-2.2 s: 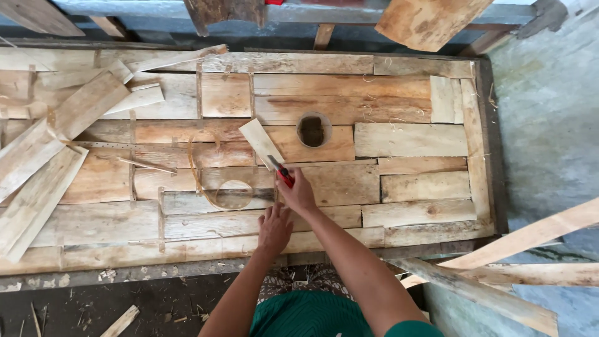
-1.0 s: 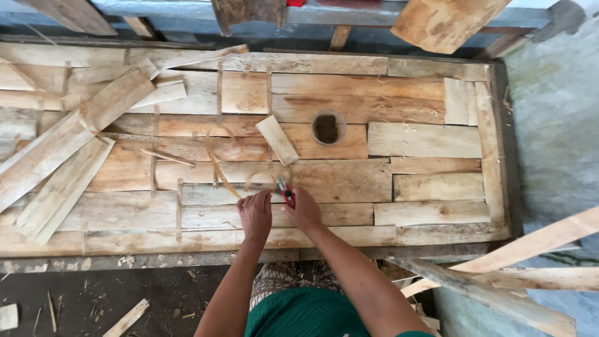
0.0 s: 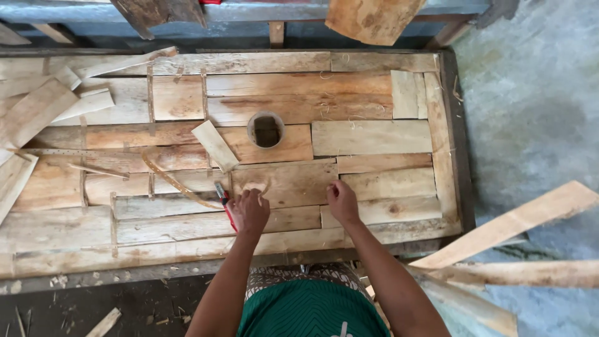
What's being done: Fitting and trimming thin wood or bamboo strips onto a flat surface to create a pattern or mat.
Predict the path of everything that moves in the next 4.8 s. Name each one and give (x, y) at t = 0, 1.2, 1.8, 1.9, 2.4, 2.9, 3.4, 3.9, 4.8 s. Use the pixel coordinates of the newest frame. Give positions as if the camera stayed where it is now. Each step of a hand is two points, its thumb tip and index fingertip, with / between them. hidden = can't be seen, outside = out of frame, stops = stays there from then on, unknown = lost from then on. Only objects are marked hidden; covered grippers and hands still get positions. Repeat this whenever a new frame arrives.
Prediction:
left hand: (262, 197)/(260, 194) (282, 184)/(275, 167) (283, 184)/(275, 165) (282, 185)/(275, 166) (281, 187)/(273, 167) (282, 184)/(274, 165) (282, 184)/(273, 163) (296, 162)/(289, 151) (298, 141)/(298, 139)
right hand: (329, 187)/(330, 183) (319, 170)/(323, 164) (321, 169)/(324, 153) (321, 167)/(323, 153) (308, 145)/(313, 118) (309, 148)/(313, 121) (309, 146)/(313, 123) (334, 123)/(339, 119) (341, 100)/(343, 99)

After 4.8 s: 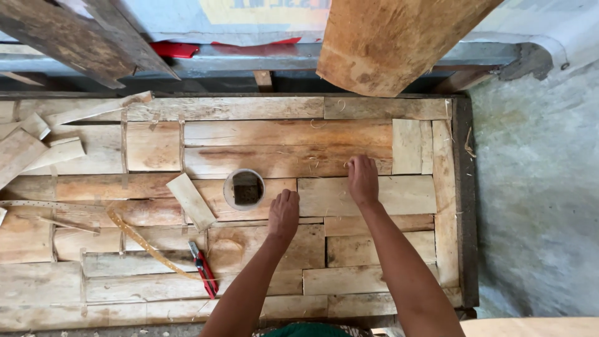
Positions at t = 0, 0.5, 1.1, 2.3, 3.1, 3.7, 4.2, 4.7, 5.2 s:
bunch of thin wood shavings: hidden (335, 101) (339, 119) (312, 145) (360, 170) (347, 194) (343, 201) (348, 206) (340, 210)
left hand: (295, 201)/(296, 199) (298, 140)/(301, 129) (305, 131)/(310, 124) (306, 155)/(306, 154) (304, 171)/(307, 171) (331, 219)/(319, 212) (322, 208)/(318, 207) (321, 209)/(315, 209) (319, 216)/(328, 211)
right hand: (348, 163)/(350, 162) (334, 102)/(339, 99) (339, 118)/(341, 117) (309, 142)/(315, 142) (354, 168)/(354, 169) (341, 192)/(346, 191) (337, 201)/(344, 199) (344, 205)/(346, 202) (336, 210)/(341, 206)

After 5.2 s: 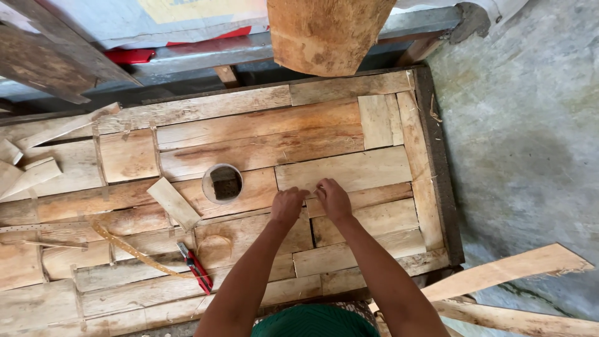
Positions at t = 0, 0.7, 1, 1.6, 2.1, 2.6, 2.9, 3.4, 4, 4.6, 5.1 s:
left hand: (300, 199)/(308, 194) (296, 197)/(301, 189) (295, 200)/(308, 192) (298, 197)/(302, 193) (299, 195)/(301, 191) (289, 194)/(294, 187) (294, 196)/(297, 194) (287, 195)/(290, 188) (286, 184)/(284, 185) (280, 173)/(280, 174) (277, 170)/(278, 172)
right hand: (315, 190)/(320, 186) (324, 191)/(325, 188) (318, 202)/(320, 198) (321, 187)/(323, 186) (322, 188)/(322, 186) (320, 188)/(322, 186) (321, 188)/(322, 186) (319, 187)/(322, 186) (315, 184)/(319, 182) (333, 154)/(334, 154) (340, 136)/(345, 136)

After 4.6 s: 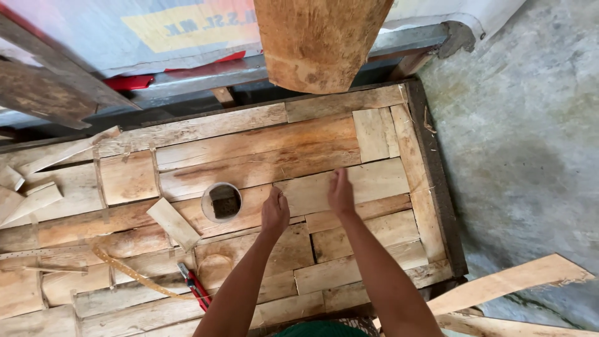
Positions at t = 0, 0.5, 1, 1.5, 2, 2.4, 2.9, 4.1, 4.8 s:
bunch of thin wood shavings: hidden hidden hidden hidden hidden hidden hidden (351, 225) (384, 332)
left hand: (281, 195)/(281, 196) (278, 192)/(279, 194) (277, 193)/(278, 197) (278, 194)/(278, 198) (278, 196)/(278, 199) (278, 196)/(278, 198) (278, 197)/(279, 201) (336, 225)/(330, 228) (382, 332)/(388, 322)
right hand: (332, 175)/(334, 174) (338, 156)/(344, 155) (338, 165)/(341, 163) (329, 169)/(335, 169) (321, 181)/(327, 176) (337, 172)/(343, 172) (334, 169)/(334, 169) (347, 219)/(344, 222) (398, 329)/(403, 322)

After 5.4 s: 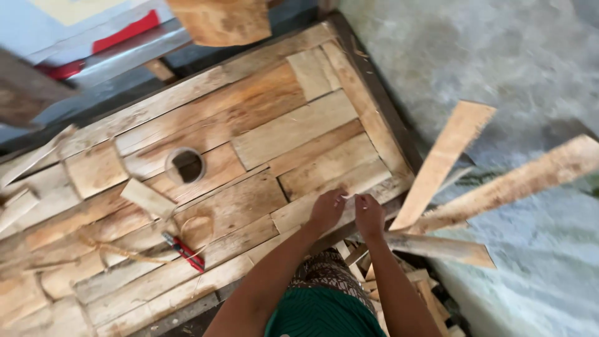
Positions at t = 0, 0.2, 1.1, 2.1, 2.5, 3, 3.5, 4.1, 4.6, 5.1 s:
left hand: (344, 200)/(347, 195) (291, 187)/(289, 176) (253, 194)/(244, 175) (250, 193)/(241, 173) (249, 192)/(241, 172) (250, 192)/(238, 172) (250, 191)/(228, 168) stops
right hand: (356, 195)/(360, 197) (312, 181)/(314, 178) (264, 172)/(254, 162) (244, 162)/(232, 138) (244, 163)/(232, 140) (244, 164)/(234, 140) (245, 161)/(233, 135) (245, 157)/(235, 130) (238, 159)/(231, 132) (239, 157)/(233, 139)

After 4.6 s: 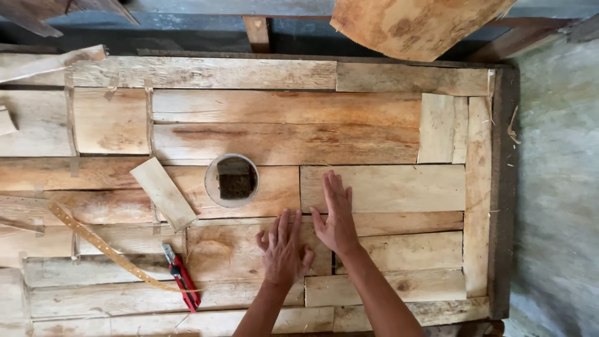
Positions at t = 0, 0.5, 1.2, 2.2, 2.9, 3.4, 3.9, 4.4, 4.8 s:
perforated brown paper tape: (106, 249) (106, 249) (106, 249) (106, 249) (139, 234) (151, 226) (192, 206) (185, 219) (186, 217)
left hand: (307, 248)/(297, 211) (307, 248)/(294, 210) (310, 251)/(293, 211) (230, 274)/(216, 268) (228, 263)/(227, 254) (219, 231)/(221, 221) (216, 201)/(215, 205) (222, 189)/(220, 192) (226, 188)/(223, 188)
right hand: (314, 208)/(327, 175) (313, 202)/(319, 178) (313, 204)/(319, 177) (291, 240)/(304, 240) (244, 235)/(242, 229) (245, 196)/(246, 194) (254, 149)/(259, 143) (227, 176)/(261, 162) (223, 179)/(260, 162)

